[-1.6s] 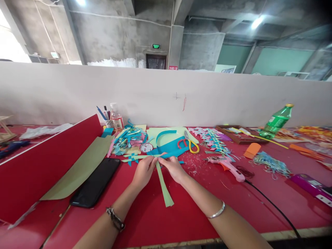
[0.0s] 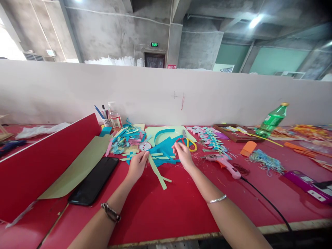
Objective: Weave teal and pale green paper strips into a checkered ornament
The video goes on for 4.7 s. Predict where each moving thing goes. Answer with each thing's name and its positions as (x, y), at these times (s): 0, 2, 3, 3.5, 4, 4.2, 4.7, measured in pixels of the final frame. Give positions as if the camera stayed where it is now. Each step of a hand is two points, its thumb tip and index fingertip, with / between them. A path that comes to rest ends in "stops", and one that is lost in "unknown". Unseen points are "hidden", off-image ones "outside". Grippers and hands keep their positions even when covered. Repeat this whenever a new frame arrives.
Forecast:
pale green folded paper strip: (157, 172) (160, 181) (161, 185) (147, 190) (143, 198) (143, 197) (143, 195)
teal folded paper strip: (163, 146) (167, 148) (170, 161) (174, 167) (165, 169) (165, 168) (164, 165)
pale green folded paper strip: (162, 158) (162, 158) (173, 144) (172, 177) (180, 172) (181, 174) (179, 171)
left hand: (149, 152)/(147, 163) (154, 157)/(151, 167) (157, 159)/(157, 166) (155, 163)/(153, 170) (152, 169)/(151, 175) (151, 168)/(149, 175) (150, 167)/(147, 175)
right hand: (174, 143)/(171, 149) (173, 145)/(173, 147) (181, 132)/(180, 131) (165, 159)/(165, 161) (169, 163)/(168, 165) (169, 167)/(169, 168) (171, 165)/(167, 161)

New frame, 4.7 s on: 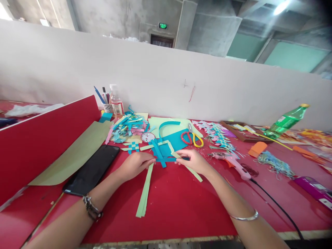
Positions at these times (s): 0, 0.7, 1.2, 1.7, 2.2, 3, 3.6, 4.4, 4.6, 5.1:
pale green folded paper strip: (146, 190) (146, 188) (147, 199) (151, 203) (154, 189) (154, 191) (154, 210) (154, 205) (151, 196) (152, 190)
teal folded paper strip: (170, 160) (171, 162) (171, 163) (170, 164) (169, 159) (174, 155) (178, 172) (180, 174) (178, 170) (184, 173)
pale green folded paper strip: (188, 167) (188, 166) (187, 171) (182, 162) (182, 159) (192, 159) (193, 150) (181, 152) (175, 158) (174, 165)
left hand: (155, 160)/(151, 168) (154, 160)/(150, 168) (158, 167)/(161, 175) (159, 166)/(162, 177) (154, 156)/(158, 166) (156, 159)/(157, 167) (164, 176)/(162, 180) (165, 175)/(162, 175) (163, 168)/(160, 167) (160, 163)/(159, 162)
right hand: (177, 160)/(173, 155) (177, 159)/(180, 161) (175, 161)/(170, 158) (173, 162)/(169, 160) (174, 159)/(171, 157) (188, 142)/(182, 147) (202, 138)/(195, 137) (179, 158)/(173, 160) (176, 158)/(174, 157) (180, 156)/(181, 158)

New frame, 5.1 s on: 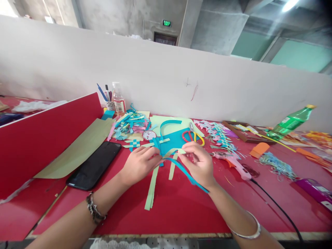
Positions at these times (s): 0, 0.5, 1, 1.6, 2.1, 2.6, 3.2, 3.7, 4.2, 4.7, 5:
pale green folded paper strip: (152, 186) (153, 186) (153, 186) (156, 185) (158, 177) (163, 179) (163, 182) (166, 182) (164, 184) (165, 186) (163, 187)
teal folded paper strip: (184, 171) (173, 158) (171, 158) (180, 154) (174, 143) (175, 141) (176, 147) (176, 148) (179, 153) (176, 151) (175, 152)
pale green folded paper strip: (174, 163) (170, 153) (168, 160) (167, 158) (162, 160) (166, 174) (169, 181) (177, 181) (172, 186) stops
left hand: (160, 160)/(159, 159) (161, 161)/(158, 161) (161, 160)/(157, 160) (159, 157)/(159, 160) (155, 151)/(155, 160) (156, 151)/(152, 165) (158, 153)/(152, 166) (159, 153)/(156, 166) (160, 153)/(153, 166) stops
right hand: (180, 154)/(181, 155) (173, 160)/(175, 160) (179, 159)/(174, 158) (189, 156)/(190, 154) (166, 161)/(163, 154) (165, 156)/(161, 160) (165, 158)/(162, 158) (166, 156)/(164, 164) (164, 160)/(168, 170) stops

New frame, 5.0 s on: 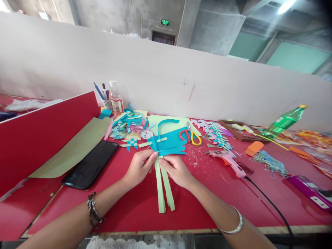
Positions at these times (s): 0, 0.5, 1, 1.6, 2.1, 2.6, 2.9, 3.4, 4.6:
pale green folded paper strip: (160, 185) (162, 186) (166, 185) (169, 186) (166, 189) (165, 190) (164, 190) (154, 178) (153, 179)
teal folded paper strip: (172, 150) (173, 150) (176, 149) (177, 150) (176, 148) (174, 149) (174, 148) (164, 140) (164, 144)
pale green folded paper strip: (167, 185) (168, 185) (173, 181) (174, 183) (172, 186) (170, 187) (170, 187) (164, 168) (162, 173)
left hand: (157, 153)/(151, 167) (159, 155)/(153, 169) (160, 156)/(156, 169) (161, 156)/(160, 159) (161, 157)/(157, 164) (159, 157)/(154, 165) (158, 156)/(153, 164) (150, 144)/(147, 153) (151, 147)/(146, 155)
right hand: (159, 161)/(164, 170) (164, 155)/(166, 166) (166, 151)/(171, 164) (163, 156)/(164, 162) (170, 149)/(175, 159) (183, 140)/(186, 149) (189, 137)/(190, 147) (180, 143)/(178, 146) (169, 143)/(166, 139)

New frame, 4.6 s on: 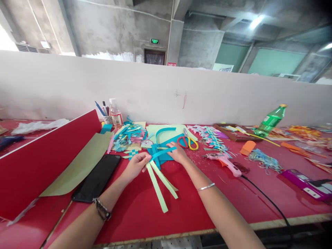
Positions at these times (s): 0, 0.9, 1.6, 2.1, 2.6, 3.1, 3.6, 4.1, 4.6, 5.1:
pale green folded paper strip: (156, 186) (157, 185) (158, 183) (158, 186) (163, 193) (162, 192) (163, 194) (163, 193) (163, 191) (163, 197)
teal folded paper strip: (163, 152) (163, 150) (162, 154) (164, 155) (167, 158) (166, 158) (167, 158) (166, 158) (166, 156) (170, 159)
pale green folded paper strip: (164, 179) (163, 180) (163, 179) (163, 183) (167, 190) (166, 190) (167, 191) (167, 190) (167, 188) (168, 194)
pale green folded paper strip: hidden hidden (183, 139) (187, 158) (192, 153) (192, 148) (182, 165) (180, 159) (180, 153) (188, 148)
left hand: (152, 156)/(148, 164) (152, 156)/(148, 164) (153, 156)/(148, 163) (154, 158)/(150, 165) (157, 162)/(153, 169) (157, 162)/(153, 169) (158, 163)/(153, 171) (157, 163)/(153, 169) (157, 162)/(153, 168) (158, 165)/(155, 172)
right hand: (169, 151)/(166, 147) (173, 148)/(167, 145) (187, 127)/(181, 124) (177, 142)/(174, 139) (181, 142)/(177, 144) (182, 142)/(179, 142) (177, 151)/(173, 147) (175, 150)/(173, 147) (176, 150)/(173, 150) (181, 145)/(179, 143)

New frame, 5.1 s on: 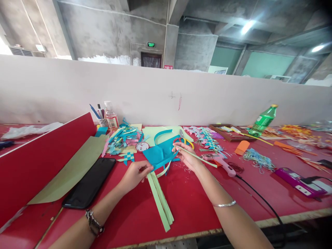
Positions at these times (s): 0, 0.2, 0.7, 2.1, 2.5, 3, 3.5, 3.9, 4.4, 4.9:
pale green folded paper strip: (157, 201) (158, 201) (158, 197) (157, 189) (157, 188) (157, 188) (157, 186) stops
teal folded paper strip: (164, 161) (165, 160) (163, 159) (158, 155) (158, 155) (158, 153) (156, 153) (156, 152) (159, 151) (159, 152)
pale green folded paper strip: (162, 197) (162, 197) (162, 193) (162, 184) (162, 184) (162, 183) stops
pale green folded paper strip: (182, 150) (182, 146) (184, 151) (178, 166) (176, 163) (177, 162) (177, 161) (175, 163) (168, 170) (165, 173)
left hand: (153, 168)/(149, 174) (154, 168)/(150, 175) (152, 166)/(148, 173) (149, 161)/(146, 169) stops
right hand: (176, 147)/(174, 145) (179, 145)/(177, 145) (175, 145)/(173, 145) (171, 148)/(171, 155) (171, 151)/(170, 150) (168, 152)/(167, 150) (169, 150)/(168, 154) (167, 150)/(167, 157) (158, 163)/(160, 167) (156, 162)/(158, 170)

